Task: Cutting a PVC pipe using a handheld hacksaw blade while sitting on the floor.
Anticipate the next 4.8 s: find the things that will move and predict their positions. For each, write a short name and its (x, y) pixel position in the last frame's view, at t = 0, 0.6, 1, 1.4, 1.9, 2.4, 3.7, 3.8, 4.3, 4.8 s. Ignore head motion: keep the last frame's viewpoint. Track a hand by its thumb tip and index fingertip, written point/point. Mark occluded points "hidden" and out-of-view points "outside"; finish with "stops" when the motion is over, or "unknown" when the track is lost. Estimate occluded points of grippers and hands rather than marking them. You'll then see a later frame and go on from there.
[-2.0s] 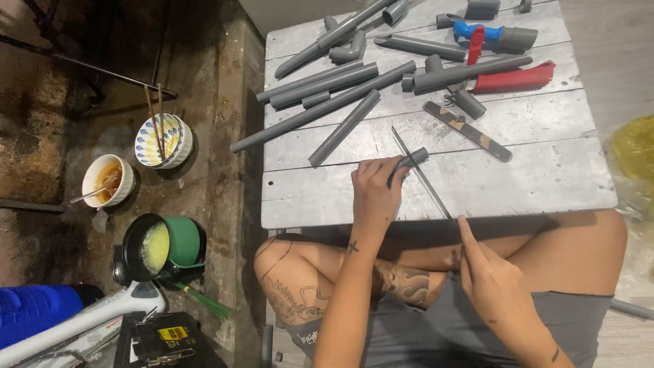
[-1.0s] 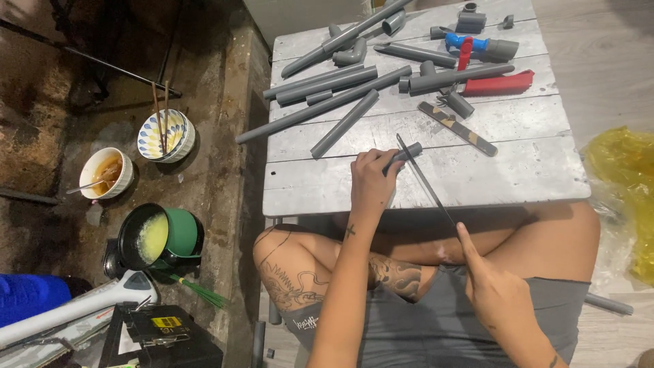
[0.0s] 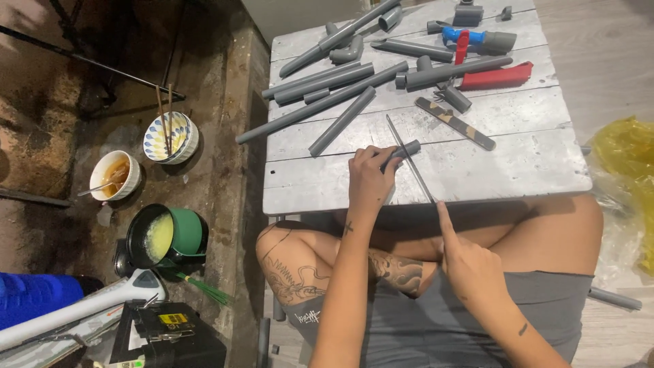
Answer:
handheld hacksaw blade: (417, 171) (420, 174) (420, 174) (421, 176) (437, 187) (417, 168) (418, 170) (423, 178) (420, 174) (412, 161)
right hand: (447, 248)/(442, 205) (457, 255)/(449, 206) (460, 251)/(449, 207) (464, 259)/(450, 208) (484, 275)/(469, 226) (457, 244)/(444, 202) (457, 254)/(445, 202) (466, 268)/(452, 213) (468, 262)/(451, 207) (451, 240)/(437, 189)

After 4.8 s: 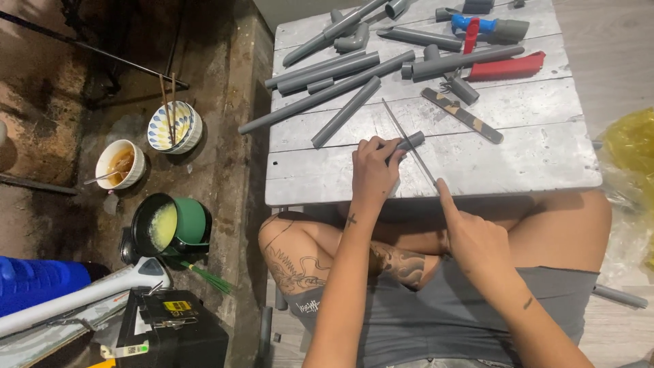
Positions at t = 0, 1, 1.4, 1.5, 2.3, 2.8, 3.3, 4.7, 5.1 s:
handheld hacksaw blade: (417, 153) (425, 165) (425, 159) (425, 157) (422, 161) (432, 173) (427, 162) (417, 156) (418, 155)
right hand: (456, 234)/(442, 183) (459, 206)/(460, 187) (453, 205)/(462, 188) (453, 205)/(459, 189) (460, 225)/(462, 217) (471, 237)/(469, 223) (472, 215)/(473, 200) (459, 214)/(458, 191) (463, 223)/(453, 190)

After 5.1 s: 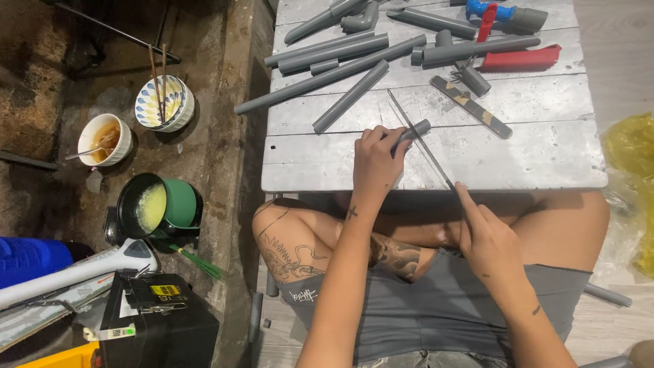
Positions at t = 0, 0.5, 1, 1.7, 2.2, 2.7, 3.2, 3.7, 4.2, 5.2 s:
handheld hacksaw blade: (426, 147) (435, 159) (431, 156) (435, 161) (427, 151) (429, 151) (443, 168) (429, 150) (420, 136) (434, 159)
right hand: (468, 219)/(460, 185) (486, 232)/(472, 198) (475, 235)/(460, 197) (478, 242)/(467, 201) (459, 233)/(451, 187) (468, 225)/(455, 183) (490, 256)/(476, 206) (469, 228)/(455, 184) (458, 208)/(443, 167) (478, 236)/(464, 193)

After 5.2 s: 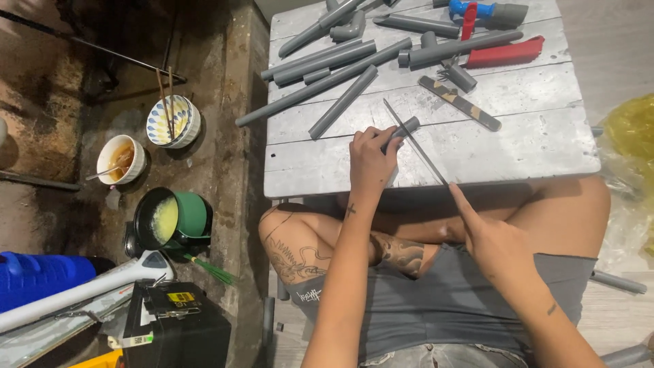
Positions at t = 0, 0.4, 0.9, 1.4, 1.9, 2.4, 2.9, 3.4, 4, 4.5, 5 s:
handheld hacksaw blade: (425, 156) (426, 156) (442, 175) (414, 140) (428, 161) (431, 161) (414, 143) (438, 170) (414, 141) (411, 138) (419, 147)
right hand: (473, 229)/(456, 188) (468, 231)/(455, 188) (495, 260)/(476, 212) (467, 217)/(441, 170) (479, 236)/(459, 190) (481, 238)/(463, 194) (469, 220)/(441, 171) (490, 249)/(473, 206) (463, 217)/(445, 179) (453, 212)/(440, 177) (463, 225)/(450, 188)

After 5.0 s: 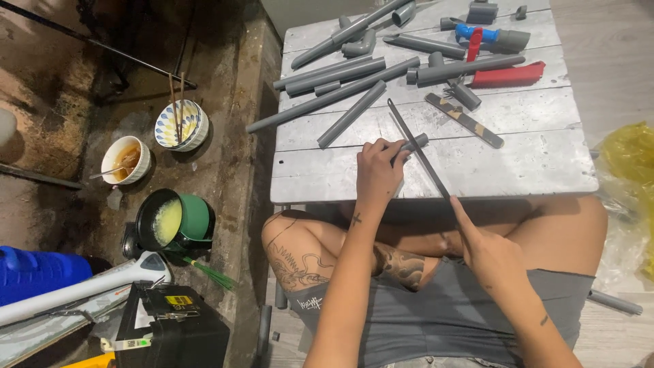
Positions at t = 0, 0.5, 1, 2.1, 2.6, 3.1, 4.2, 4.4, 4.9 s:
handheld hacksaw blade: (425, 160) (429, 170) (428, 169) (426, 167) (424, 166) (422, 167) (433, 176) stops
right hand: (466, 238)/(454, 201) (465, 245)/(459, 207) (464, 247)/(461, 210) (467, 245)/(456, 206) (464, 247)/(454, 206) (468, 249)/(451, 207) (484, 261)/(467, 215) stops

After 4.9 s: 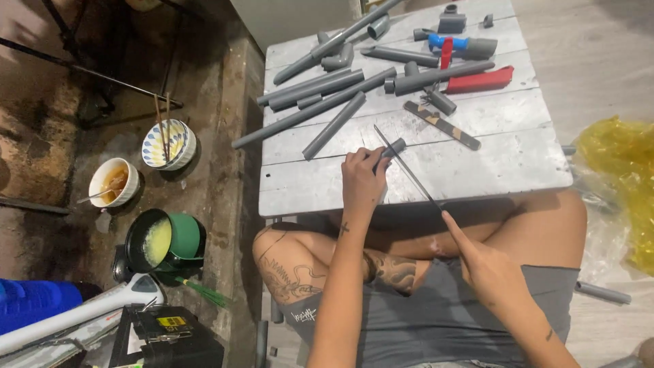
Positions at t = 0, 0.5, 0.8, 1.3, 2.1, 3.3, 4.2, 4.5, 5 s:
handheld hacksaw blade: (413, 177) (417, 182) (408, 172) (414, 176) (412, 178) (397, 165) (405, 173) (404, 171) (413, 184)
right hand: (472, 259)/(447, 214) (472, 264)/(453, 220) (465, 256)/(442, 209) (475, 258)/(449, 209) (469, 266)/(442, 217) (443, 249)/(423, 201) (472, 265)/(437, 212) (466, 261)/(435, 207) (482, 278)/(444, 221)

